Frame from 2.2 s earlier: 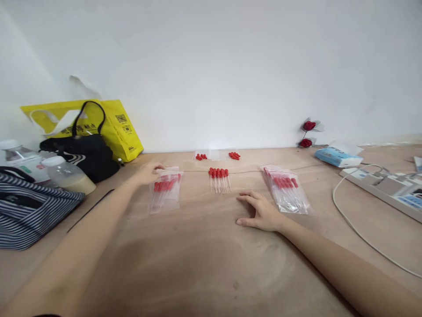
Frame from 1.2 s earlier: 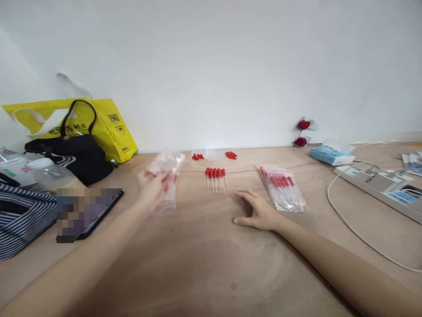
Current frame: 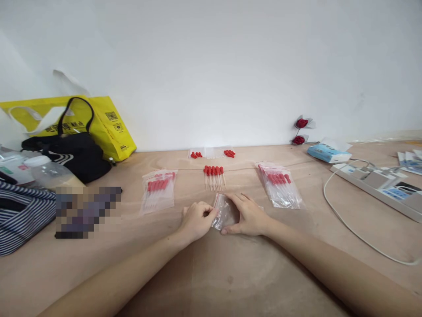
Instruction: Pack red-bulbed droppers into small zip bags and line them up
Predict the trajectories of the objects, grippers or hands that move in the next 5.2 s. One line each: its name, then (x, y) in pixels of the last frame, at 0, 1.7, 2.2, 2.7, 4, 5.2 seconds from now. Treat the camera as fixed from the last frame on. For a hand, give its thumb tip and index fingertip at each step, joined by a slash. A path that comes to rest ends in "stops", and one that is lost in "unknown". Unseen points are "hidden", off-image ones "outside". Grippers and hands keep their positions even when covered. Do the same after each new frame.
red-bulbed dropper: (205, 178) (205, 178) (203, 186) (200, 198) (229, 210) (229, 209)
red-bulbed dropper: (207, 178) (207, 178) (207, 178) (207, 178) (207, 178) (190, 187)
left hand: (217, 209)/(217, 219) (210, 164)/(207, 168) unknown
right hand: (223, 237)/(222, 197) (229, 231)/(223, 197) (229, 230)/(223, 197) (227, 229)/(222, 195) (239, 229)/(232, 195) (235, 228)/(229, 197)

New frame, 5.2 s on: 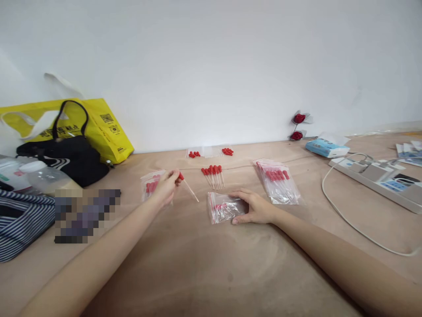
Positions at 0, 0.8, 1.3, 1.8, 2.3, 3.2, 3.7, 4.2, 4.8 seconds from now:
red-bulbed dropper: (189, 188) (216, 206) hidden hidden hidden hidden hidden hidden hidden
red-bulbed dropper: (206, 179) (206, 179) (206, 179) (208, 175) (191, 185) (223, 204) hidden hidden hidden
red-bulbed dropper: (209, 178) (209, 178) (209, 178) (209, 178) (209, 178) (209, 178) (209, 178) (204, 178) (195, 190)
left hand: (185, 169)/(182, 176) (209, 208)/(206, 204) (212, 199)/(210, 197) (213, 167)/(211, 168) (183, 172)/(177, 173) (214, 206)/(214, 204) (205, 190)/(202, 189) (202, 158)/(202, 157) (186, 186)/(181, 185)

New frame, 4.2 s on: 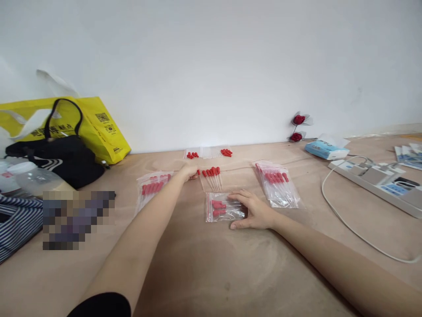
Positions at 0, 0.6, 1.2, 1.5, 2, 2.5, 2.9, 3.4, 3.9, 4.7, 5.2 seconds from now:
red-bulbed dropper: (201, 180) (192, 193) (217, 200) hidden hidden hidden hidden hidden hidden hidden hidden
red-bulbed dropper: (208, 180) (208, 180) (208, 180) (208, 180) (208, 180) (208, 180) (207, 181) (191, 195) (189, 195) (213, 202) hidden
left hand: (200, 159)/(200, 159) (183, 188)/(178, 188) (210, 201)/(211, 197) (210, 198)/(211, 196) (212, 209)/(218, 198) (204, 180)/(204, 178) (205, 171)/(201, 174) (181, 185)/(177, 188) (177, 184)/(174, 187) (203, 200)/(199, 197) (211, 202)/(209, 199)

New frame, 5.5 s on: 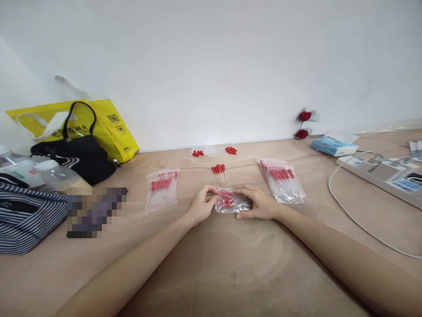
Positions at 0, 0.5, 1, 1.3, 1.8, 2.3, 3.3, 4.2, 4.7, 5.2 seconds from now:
clear zip bag: (233, 201) (235, 202) (234, 203) (234, 203) (236, 201) (237, 201) (185, 204) (155, 194) stops
clear zip bag: hidden hidden hidden hidden hidden hidden hidden hidden (212, 170) (232, 203)
left hand: (220, 196)/(217, 195) (223, 203)/(218, 194) (218, 201)/(212, 191) (225, 200)/(220, 192) (224, 194)/(218, 189) (227, 196)/(224, 185) (175, 185)/(177, 172) unknown
right hand: (238, 221)/(231, 193) (239, 221)/(231, 193) (239, 221)/(231, 193) (238, 221)/(231, 193) (238, 219)/(231, 195) (238, 217)/(232, 198) (239, 214)/(233, 201) (238, 216)/(232, 202) (242, 201)/(240, 180) (234, 214)/(232, 192)

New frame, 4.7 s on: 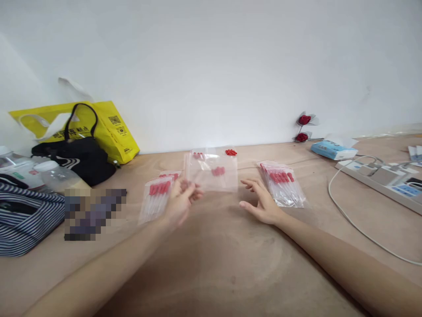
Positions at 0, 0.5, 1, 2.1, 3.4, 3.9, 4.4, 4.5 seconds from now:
clear zip bag: (212, 173) (232, 206) (232, 209) (231, 207) (229, 204) stops
red-bulbed dropper: (217, 179) (217, 179) (217, 179) (218, 178) (197, 198) (198, 198) stops
red-bulbed dropper: (225, 178) (225, 178) (225, 178) (225, 177) (211, 184) stops
red-bulbed dropper: (219, 179) (219, 179) (219, 179) (220, 178) (195, 195) stops
red-bulbed dropper: (223, 178) (223, 178) (223, 178) (223, 178) (194, 193) stops
red-bulbed dropper: (221, 178) (221, 178) (221, 178) (221, 177) (192, 203) stops
left hand: (194, 182)/(189, 184) (226, 220)/(218, 207) (229, 209)/(224, 215) (213, 175)/(224, 171) (185, 195)/(190, 192) (180, 197)/(188, 195) (185, 199)/(192, 197) (185, 198)/(192, 196)
right hand: (243, 204)/(241, 183) (234, 218)/(232, 195) (231, 229)/(225, 200) (233, 222)/(229, 192) stops

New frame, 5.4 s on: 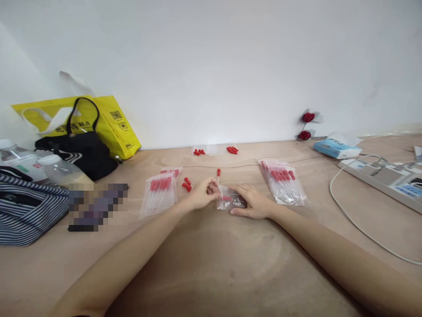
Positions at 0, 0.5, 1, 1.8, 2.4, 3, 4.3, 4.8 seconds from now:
red-bulbed dropper: (218, 178) (215, 177) (185, 181) (227, 202) hidden hidden hidden hidden
red-bulbed dropper: (194, 190) (194, 190) (194, 190) (194, 190) (192, 189) (190, 187) (230, 196) hidden
left hand: (220, 193)/(218, 189) (220, 171)/(219, 167) (183, 175)/(177, 174) (220, 206)/(225, 202) (214, 194)/(217, 195) (181, 186)/(181, 185) (217, 192)/(213, 191) (194, 186)/(195, 186)

